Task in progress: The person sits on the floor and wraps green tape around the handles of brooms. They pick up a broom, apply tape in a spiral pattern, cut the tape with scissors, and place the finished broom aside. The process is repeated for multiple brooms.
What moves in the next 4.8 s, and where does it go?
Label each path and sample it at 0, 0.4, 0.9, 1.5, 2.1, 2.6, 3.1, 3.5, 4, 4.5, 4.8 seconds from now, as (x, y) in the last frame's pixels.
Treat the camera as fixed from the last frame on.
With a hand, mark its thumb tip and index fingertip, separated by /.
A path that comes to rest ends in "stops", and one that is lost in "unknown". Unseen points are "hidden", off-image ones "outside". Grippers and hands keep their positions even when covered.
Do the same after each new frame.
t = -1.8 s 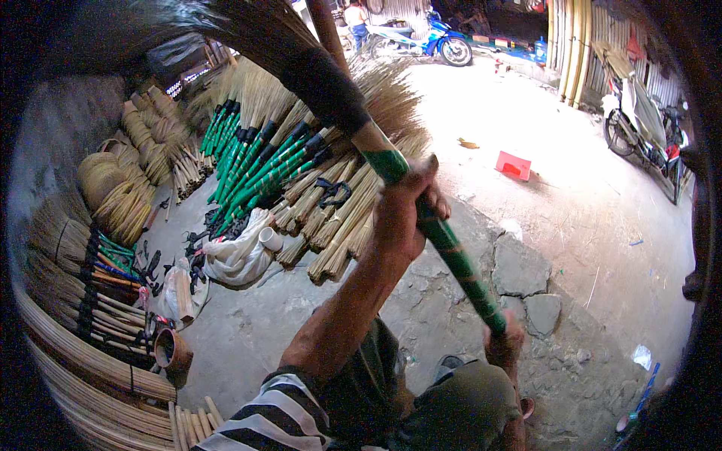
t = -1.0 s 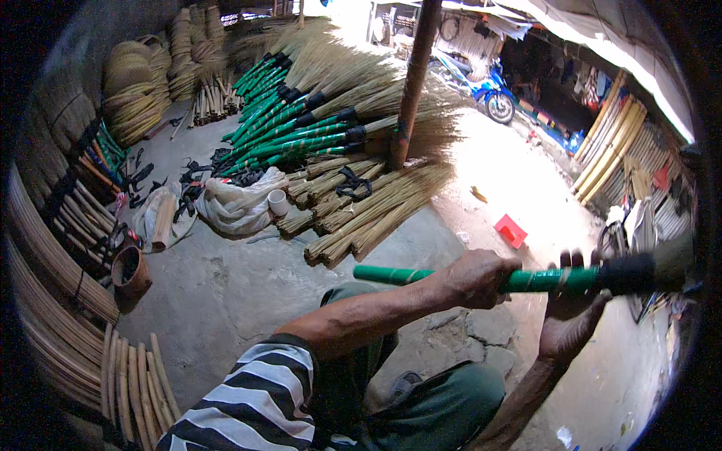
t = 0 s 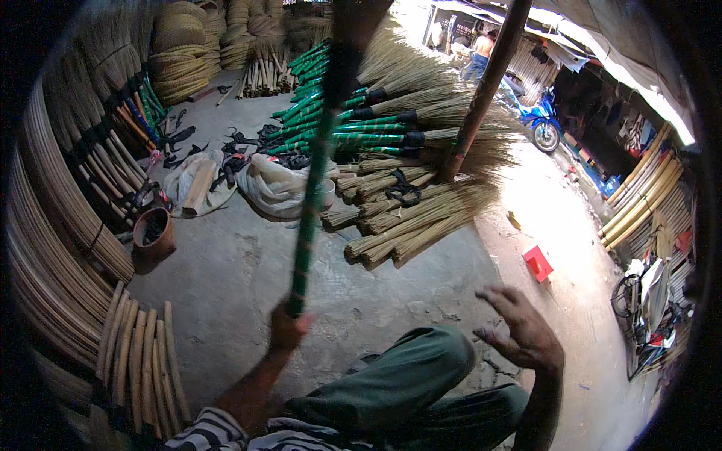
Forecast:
broom with green-taped handle: (328, 122) (228, 206) (285, 124) hidden hidden hidden hidden hidden hidden hidden hidden
broom with wooden handle and black collar: hidden hidden hidden hidden (137, 420) (137, 412) (135, 411) (135, 414) (141, 304) (452, 257) (549, 247)
left hand: (309, 314)/(300, 304) (246, 360)/(240, 358) (245, 272)/(240, 268) (271, 299)/(272, 276) (143, 417)/(128, 414) (142, 406)/(133, 403) (140, 417)/(136, 416) (141, 411)/(130, 407) (156, 281)/(150, 273) (486, 302)/(495, 301) (570, 350)/(588, 344)
right hand: (478, 333)/(485, 292) (487, 371)/(496, 350) (490, 363)/(497, 334) (495, 366)/(500, 349) (495, 349)/(495, 336) (509, 359)/(515, 343) (511, 358)/(519, 341) (512, 365)/(516, 344) (535, 349)/(540, 326) (524, 344)/(546, 307) (521, 346)/(537, 338)

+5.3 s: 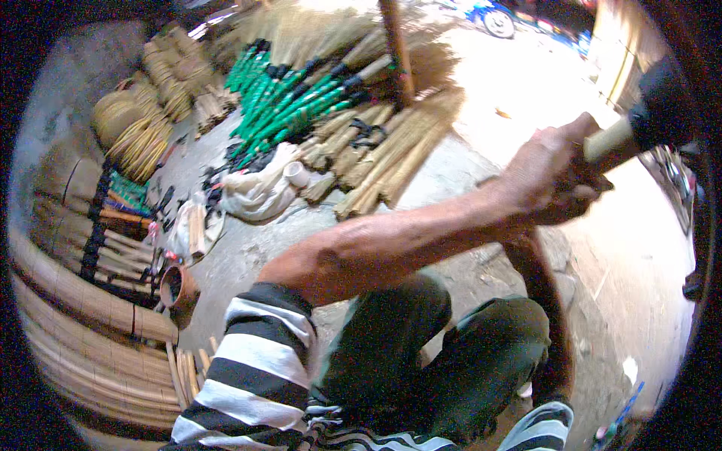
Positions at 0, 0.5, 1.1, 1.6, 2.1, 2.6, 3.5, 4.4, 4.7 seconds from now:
broom with wooden handle and black collar: (632, 133) (477, 239) (454, 269) (455, 277) (453, 276) (454, 285) (474, 247) stops
roll of green tape: (525, 390) (525, 390) (525, 390) (525, 390) (525, 390) (523, 392) (519, 394) (505, 269) (491, 267)
left hand: (591, 193)/(595, 157) (445, 268)/(443, 253) (453, 283)/(447, 258) (452, 293)/(449, 268) (457, 293)/(449, 270) (450, 300)/(446, 273) (445, 270)/(451, 252) (474, 268)/(479, 258) (480, 265)/(487, 257)
right hand: (485, 222)/(489, 195) (514, 337)/(520, 329) (510, 288)/(509, 284) (553, 215)/(545, 216) (544, 182)/(544, 176) (541, 218)/(536, 222) (525, 391)/(540, 383) (509, 271)/(509, 265) (499, 270)/(501, 267)

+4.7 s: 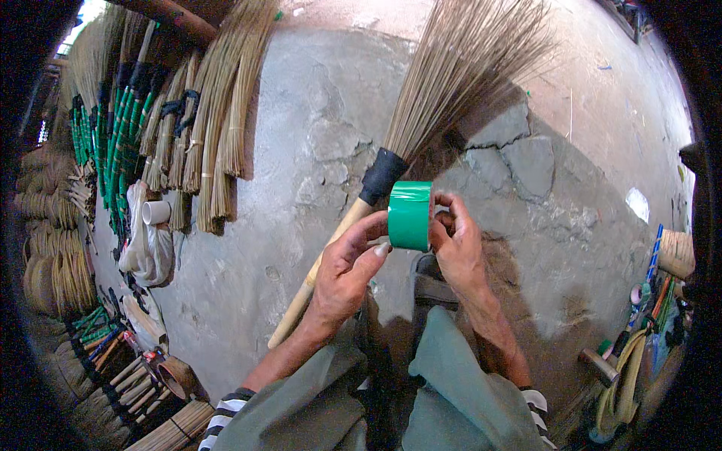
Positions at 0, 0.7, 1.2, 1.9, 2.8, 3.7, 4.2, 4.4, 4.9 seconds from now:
roll of green tape: (411, 215) (412, 247) (395, 247) (397, 257) (375, 283) (389, 270) (382, 261) (385, 252) (385, 236)
left hand: (382, 249)/(391, 215) (395, 271)/(405, 247) (379, 258)/(387, 244) (390, 267)/(393, 258) (356, 248)/(366, 245) (365, 250)/(370, 247) (359, 255)/(356, 254) (362, 264)/(357, 262) (324, 218)/(334, 214)
right hand: (426, 216)/(429, 202) (425, 237)/(433, 213) (411, 279)/(422, 244) (415, 263)/(422, 250) (416, 282)/(397, 269) (398, 282)/(393, 269) (385, 288)/(387, 271) (385, 259)/(390, 242) (390, 248)/(388, 230)

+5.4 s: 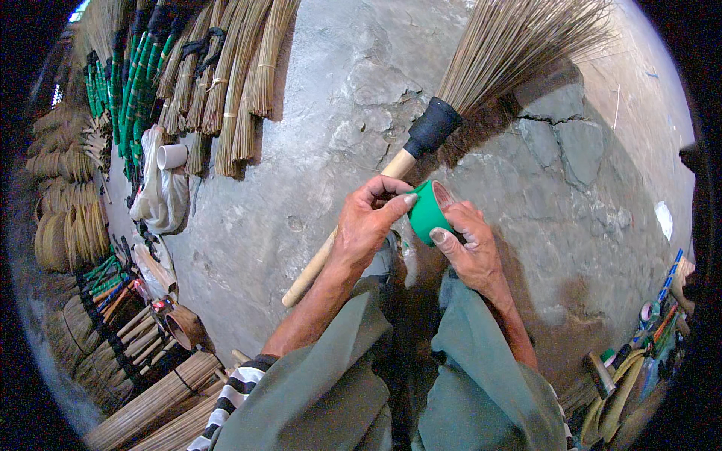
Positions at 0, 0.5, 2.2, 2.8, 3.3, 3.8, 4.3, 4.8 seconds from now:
broom with wooden handle and black collar: (431, 129) (431, 129) (458, 116) (436, 88) (427, 75) (431, 67) (434, 61) (437, 65)
roll of green tape: (432, 212) (421, 197) (447, 182) (424, 187) (425, 182) (426, 157) (430, 164) (418, 179)
left hand: (411, 200)/(409, 195) (389, 168)/(384, 169) (386, 224)/(384, 211) (447, 85)/(444, 93) (448, 95)/(436, 96) (443, 91)/(429, 92) (450, 80)/(444, 98) (446, 81)/(438, 101)
right hand: (430, 236)/(434, 223) (420, 199)/(425, 183) (433, 172)/(434, 180) (423, 151)/(420, 174) (415, 150)/(416, 174) (418, 150)/(436, 168) (415, 150)/(432, 173) (404, 152)/(409, 173)

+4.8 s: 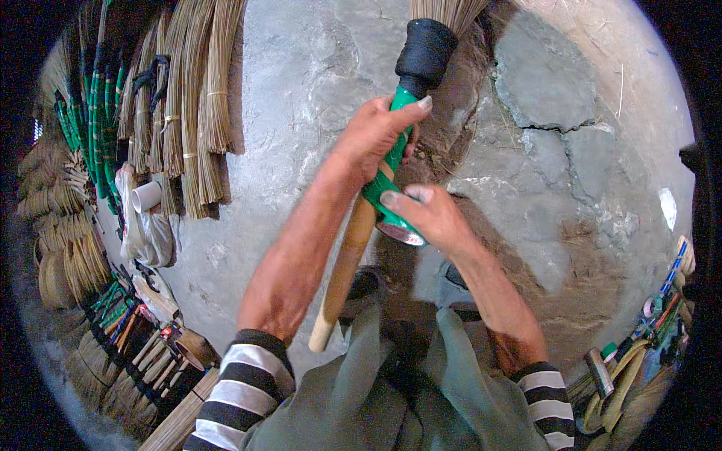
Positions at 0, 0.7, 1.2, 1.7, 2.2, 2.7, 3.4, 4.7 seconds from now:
broom with wooden handle and black collar: (419, 73) (394, 75) (397, 73) (398, 82) (389, 95) (386, 102) (375, 130) (372, 117)
roll of green tape: (403, 221) (395, 209) (399, 224) (395, 224) (399, 212) (398, 220) (396, 243) (390, 233)
left hand: (431, 96)/(423, 118) (413, 121)/(391, 126) (394, 75)/(414, 99) (415, 109)/(411, 128) (393, 86)/(403, 104) (406, 117)/(402, 125) (386, 102)/(402, 121) (369, 97)/(391, 115)
right hand: (384, 192)/(392, 211) (379, 199)/(404, 208) (380, 210)/(400, 226) (373, 209)/(401, 226) (381, 199)/(398, 214) (378, 198)/(389, 213) (375, 215)/(379, 230) (370, 215)/(387, 229)

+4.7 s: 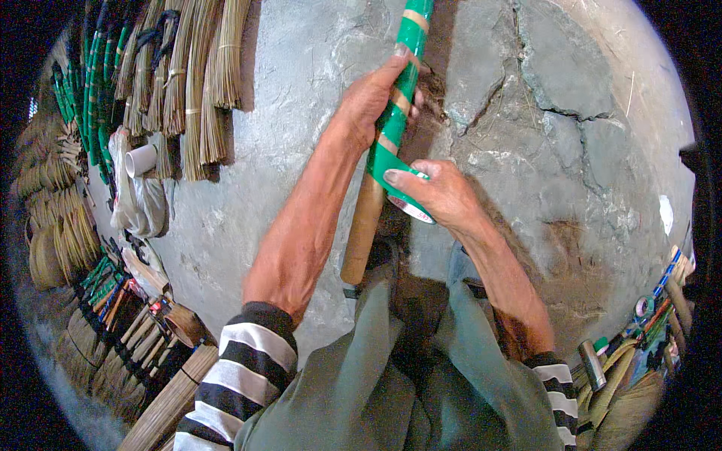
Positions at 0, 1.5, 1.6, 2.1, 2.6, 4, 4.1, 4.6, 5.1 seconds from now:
broom with wooden handle and black collar: (403, 77) (402, 79) (403, 91) (405, 87) (402, 82) (396, 89) (404, 91) (396, 96) (395, 95)
roll of green tape: (411, 198) (394, 200) (409, 215) (411, 211) (398, 210) (397, 207) (403, 221) (397, 217) (392, 227)
left hand: (404, 55)/(421, 78) (419, 108)/(398, 114) (424, 102)/(418, 120) (423, 93)/(416, 111) (422, 105)/(402, 107) (410, 105)/(401, 111) (419, 104)/(417, 117) (415, 104)/(412, 118) (415, 128)/(395, 129)
right hand: (392, 178)/(405, 195) (385, 191)/(409, 199) (382, 205)/(405, 216) (391, 196)/(402, 208) (390, 195)/(413, 211) (380, 203)/(411, 207) (381, 204)/(403, 213) (382, 214)/(402, 219) (376, 221)/(401, 218)

